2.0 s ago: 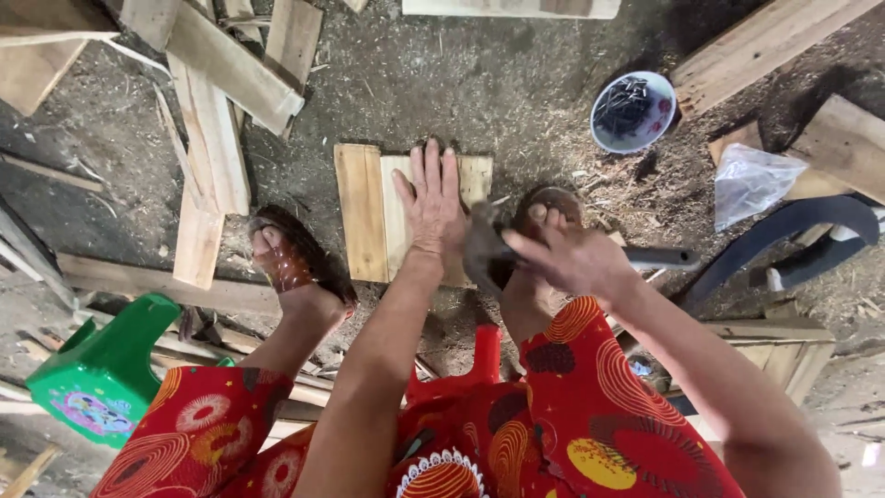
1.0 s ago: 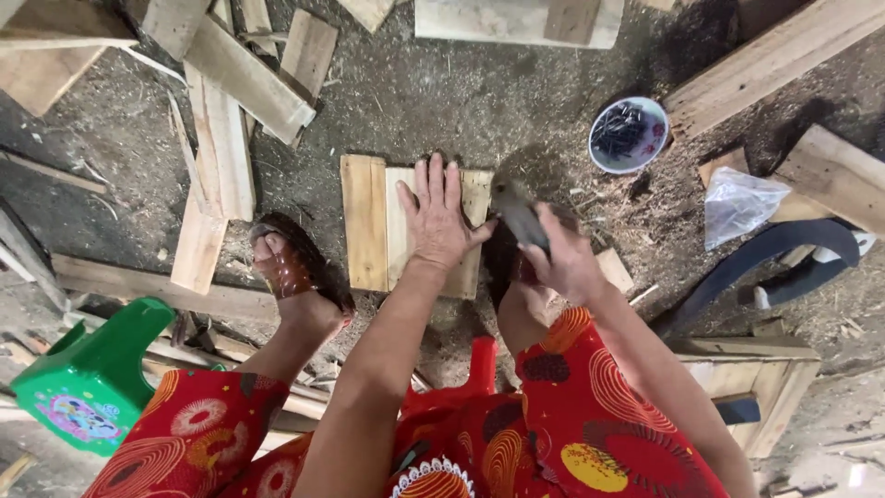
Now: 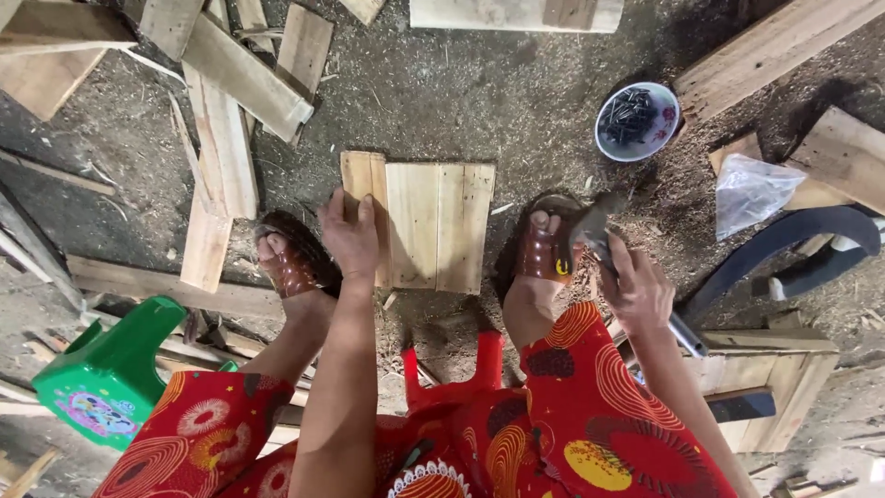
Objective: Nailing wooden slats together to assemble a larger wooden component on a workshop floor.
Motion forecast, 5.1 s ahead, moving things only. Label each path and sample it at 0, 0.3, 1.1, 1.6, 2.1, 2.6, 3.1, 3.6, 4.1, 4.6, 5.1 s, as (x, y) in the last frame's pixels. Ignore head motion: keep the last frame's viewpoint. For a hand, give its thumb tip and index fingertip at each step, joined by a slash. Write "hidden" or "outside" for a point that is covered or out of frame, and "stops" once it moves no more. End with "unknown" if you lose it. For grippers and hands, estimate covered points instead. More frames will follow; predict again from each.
claw hammer: (625, 273) (640, 269) (640, 269) (634, 269) (612, 264) (554, 263) (549, 234) (597, 235) (529, 223) (520, 219) (524, 210)
left hand: (370, 200)/(340, 192) (368, 198)/(342, 193) (384, 208)/(353, 190) (487, 193)/(459, 144) (490, 197)/(470, 151) (479, 187)/(467, 145) stops
right hand: (605, 264)/(612, 238) (535, 229)/(536, 208) (501, 209)/(507, 174) (598, 266)/(613, 227) (574, 256)/(572, 223) (541, 263)/(536, 230) (519, 241)/(506, 214) (572, 251)/(584, 211) (533, 240)/(531, 195) (515, 230)/(511, 187) (522, 219)/(528, 177)

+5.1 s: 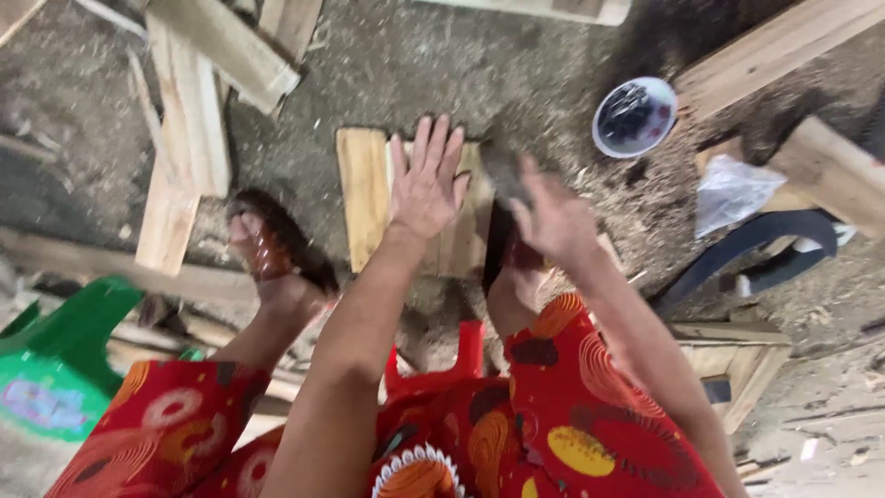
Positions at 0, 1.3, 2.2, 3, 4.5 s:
claw hammer: (523, 194) (656, 262) (646, 278) stops
three-slat wooden panel: (415, 205) (419, 201) (393, 120) (426, 121) (425, 123)
left hand: (469, 167)/(461, 122) (490, 157)/(464, 144) (302, 122)/(300, 112) (333, 162)/(331, 168) (354, 165)/(350, 156)
right hand: (518, 203)/(526, 160) (633, 273)/(668, 249) (655, 137)/(645, 116) (674, 100)/(664, 108) (621, 112)/(624, 108)

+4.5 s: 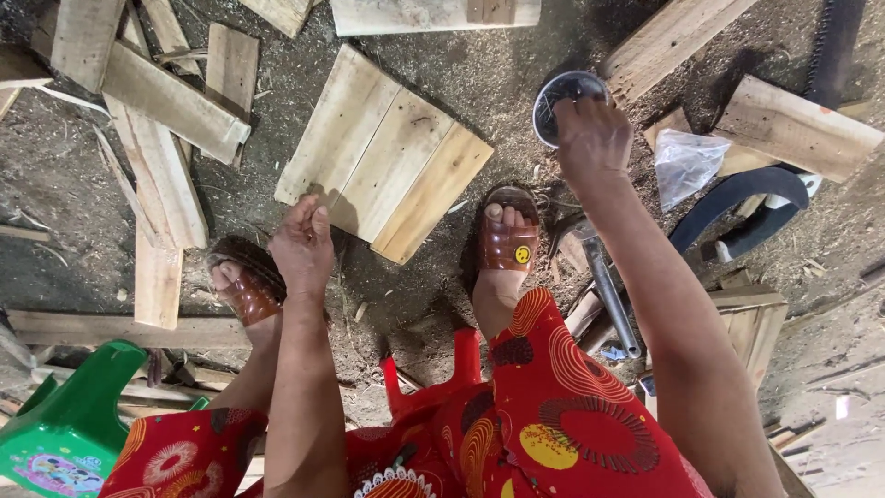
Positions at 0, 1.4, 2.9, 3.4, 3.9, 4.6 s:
three-slat wooden panel: (382, 155) (382, 153) (378, 150) (385, 153) (384, 151) (389, 129)
left hand: (319, 206)/(317, 197) (319, 207)/(316, 199) (467, 266)/(468, 261) (314, 195)/(315, 195) (277, 201)/(281, 202) (424, 239)/(428, 235)
right hand: (563, 116)/(564, 112) (578, 104)/(577, 115) (477, 261)/(459, 248) (486, 221)/(481, 194) (458, 182)/(470, 127) (457, 225)/(469, 180)

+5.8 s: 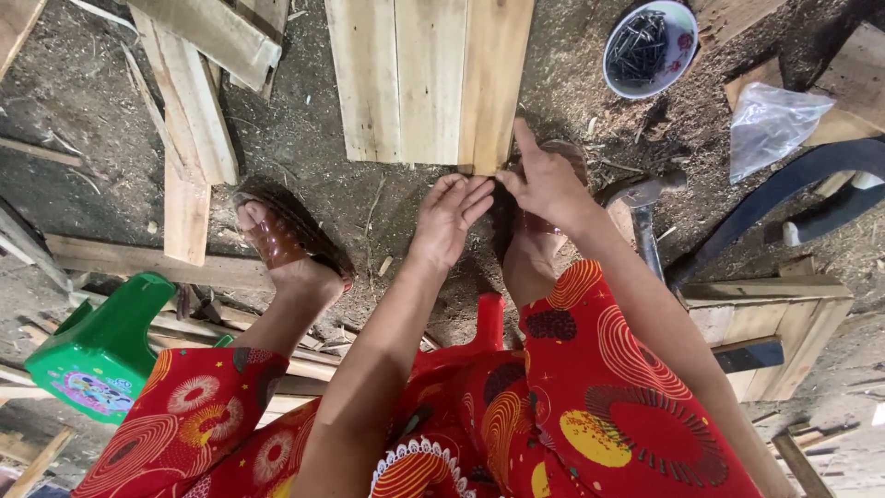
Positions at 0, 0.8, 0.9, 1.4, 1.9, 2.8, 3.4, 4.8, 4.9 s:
claw hammer: (644, 228) (644, 228) (644, 228) (644, 228) (644, 228) (654, 229) (554, 203) (557, 201) (548, 205)
left hand: (462, 179)/(464, 178) (457, 179)/(458, 177) (456, 180)/(458, 178) (423, 177)/(426, 178) (423, 177)/(426, 176) (499, 143)/(504, 151) (496, 143)/(498, 154) (499, 175)/(479, 112) (493, 171)/(472, 108)
right hand: (497, 183)/(513, 124) (508, 171)/(521, 119) (505, 170)/(518, 116) (512, 176)/(527, 115) (511, 174)/(523, 112) (627, 242)/(661, 218) (560, 222)/(569, 179) (556, 222)/(585, 171) (555, 212)/(580, 164)

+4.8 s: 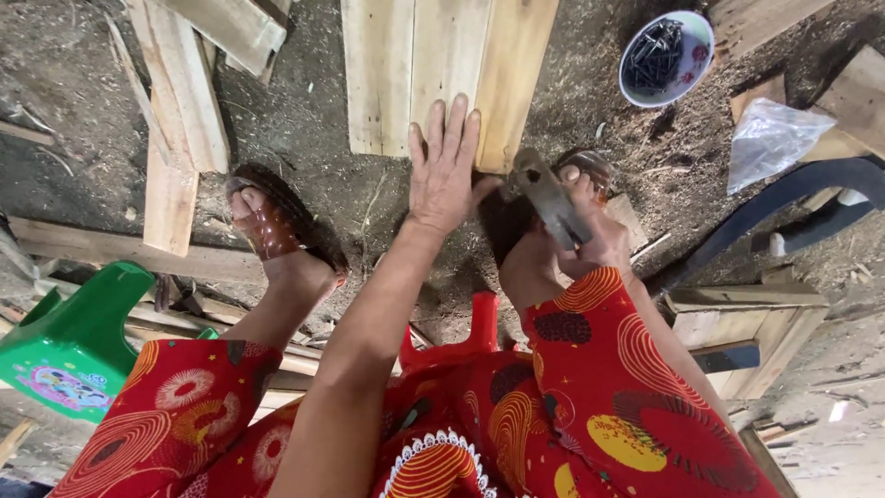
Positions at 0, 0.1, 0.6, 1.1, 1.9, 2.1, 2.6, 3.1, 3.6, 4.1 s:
claw hammer: (556, 208) (547, 211) (553, 225) (564, 210) (550, 214) (548, 227) (555, 238) (606, 210) (585, 209) (547, 237)
left hand: (499, 179)/(484, 114) (492, 173)/(477, 109) (493, 173)/(477, 112) (504, 168)/(487, 114) (486, 177)/(484, 118) (484, 175)/(484, 118) (493, 172)/(489, 123) (510, 158)/(505, 146) (504, 150)/(502, 158) (488, 175)/(470, 114)
right hand: (553, 228)/(584, 179) (553, 218)/(581, 172) (553, 242)/(562, 194) (576, 224)/(582, 223) (543, 215)/(517, 188) (549, 241)/(519, 205) (564, 237)/(547, 213) (578, 230)/(588, 210) (561, 235)/(574, 210) (546, 242)/(553, 209)

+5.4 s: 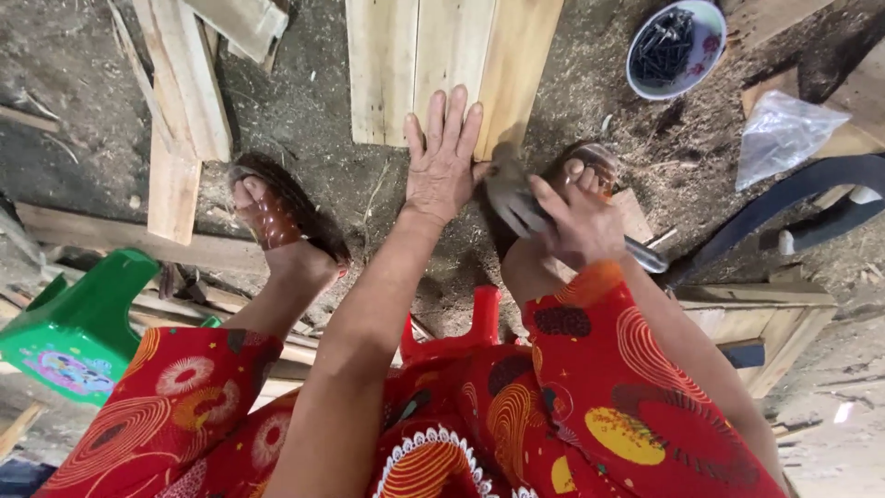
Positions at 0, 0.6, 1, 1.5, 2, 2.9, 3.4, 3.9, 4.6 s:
claw hammer: (542, 216) (568, 242) (554, 212) (566, 220) (632, 194) (652, 212) (665, 255) stops
left hand: (493, 163)/(475, 104) (495, 168)/(475, 105) (494, 165)/(476, 102) (496, 165)/(478, 103) (509, 158)/(480, 101) (423, 149)/(429, 145) (431, 148)/(438, 158) (455, 170)/(458, 167) (447, 173)/(453, 167)
right hand: (557, 190)/(535, 185) (583, 230)/(583, 210) (562, 217)/(561, 190) (571, 216)/(580, 188) (607, 206)/(621, 178) (631, 235)/(661, 211) (679, 71)/(680, 86) (666, 54)/(667, 64) (648, 53)/(673, 19)

